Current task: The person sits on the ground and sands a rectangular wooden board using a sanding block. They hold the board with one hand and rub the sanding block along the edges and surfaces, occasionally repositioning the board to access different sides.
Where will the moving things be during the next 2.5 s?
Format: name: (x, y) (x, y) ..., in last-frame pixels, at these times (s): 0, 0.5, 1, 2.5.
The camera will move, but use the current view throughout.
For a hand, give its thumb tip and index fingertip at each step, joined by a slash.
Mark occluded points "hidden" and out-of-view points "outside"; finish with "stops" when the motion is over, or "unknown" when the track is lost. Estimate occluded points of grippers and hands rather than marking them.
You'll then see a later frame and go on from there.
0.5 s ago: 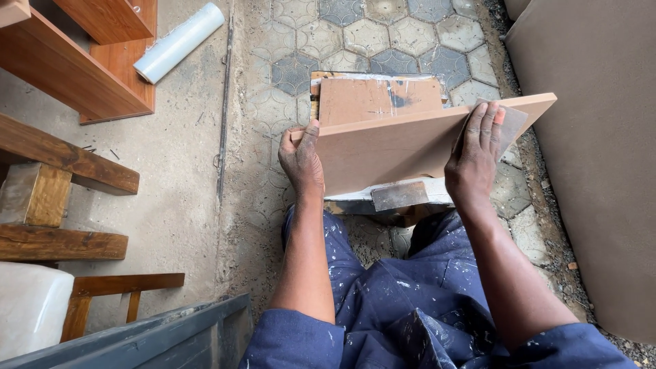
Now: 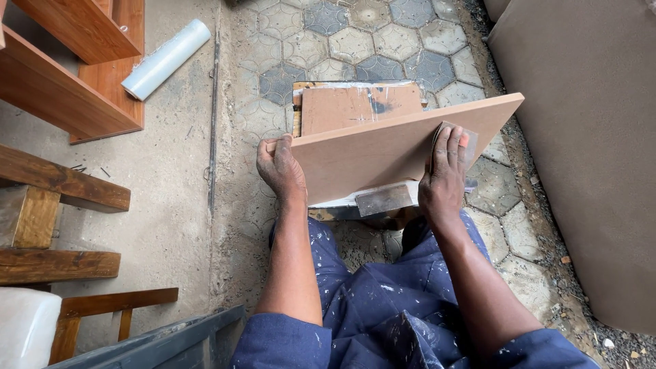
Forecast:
flat grey sanding sheet: (455, 147) (460, 138) (458, 137) (474, 139)
left hand: (287, 136)/(285, 142) (285, 149)/(278, 144) (385, 134)/(390, 125) (397, 141)/(390, 131)
right hand: (430, 163)/(444, 129) (428, 147)/(432, 110) (434, 151)/(436, 115) (441, 154)/(435, 124)

